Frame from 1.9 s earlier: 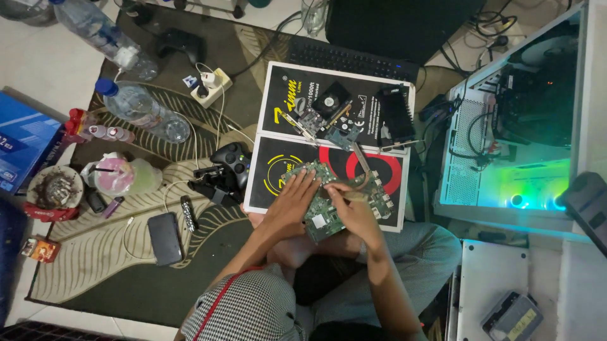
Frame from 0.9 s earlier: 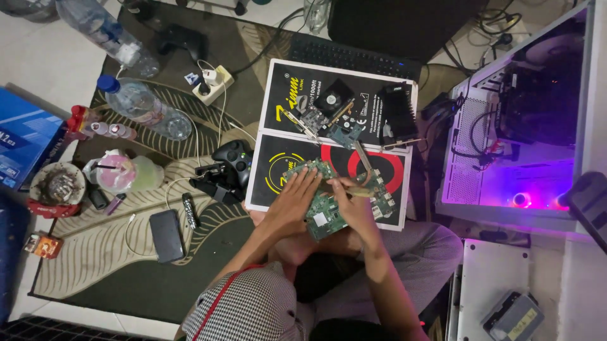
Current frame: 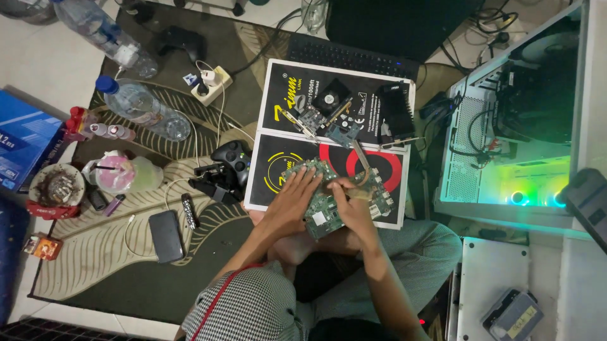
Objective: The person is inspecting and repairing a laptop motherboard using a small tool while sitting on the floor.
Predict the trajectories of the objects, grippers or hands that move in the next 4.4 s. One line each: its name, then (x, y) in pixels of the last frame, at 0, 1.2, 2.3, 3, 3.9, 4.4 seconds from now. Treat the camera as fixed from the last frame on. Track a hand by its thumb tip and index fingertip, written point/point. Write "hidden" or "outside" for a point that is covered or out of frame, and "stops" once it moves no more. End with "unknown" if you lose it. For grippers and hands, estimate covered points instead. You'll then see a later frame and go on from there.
small wooden-handled brush: (352, 192) (352, 197) (361, 226) (365, 222) (354, 238) (364, 220)
right hand: (338, 183)/(327, 188) (337, 183)/(328, 185) (341, 217)/(333, 220) (348, 212)/(342, 215) (341, 226)/(346, 222) (348, 207)/(341, 208)

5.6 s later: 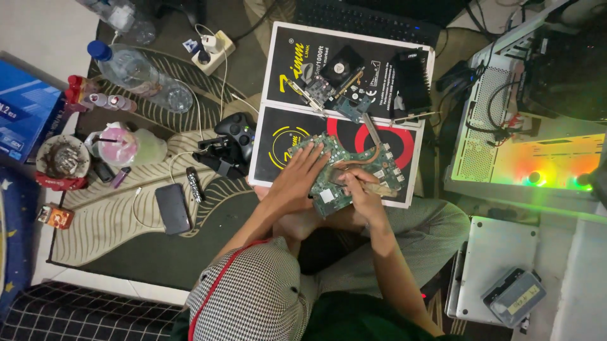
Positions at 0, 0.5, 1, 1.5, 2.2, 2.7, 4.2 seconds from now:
small wooden-handled brush: (366, 186) (366, 187) (366, 186) (362, 203) (367, 216) (372, 214) (374, 204)
right hand: (348, 173)/(340, 179) (349, 174)/(341, 180) (349, 174)/(340, 180) (338, 189)/(332, 192) (346, 204)/(344, 197) (354, 197)/(347, 195) (347, 193)/(344, 191)

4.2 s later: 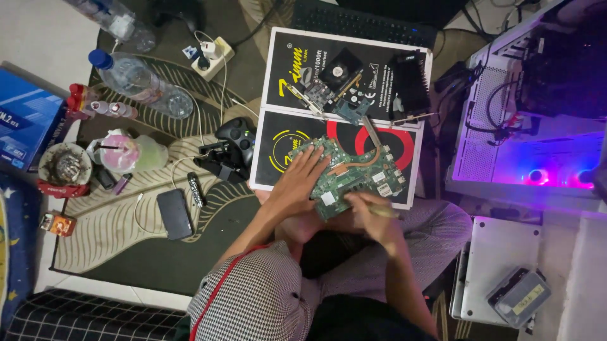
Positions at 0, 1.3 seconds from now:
small wooden-handled brush: (374, 207) (380, 194)
right hand: (347, 197)/(343, 195) (354, 184)/(354, 193)

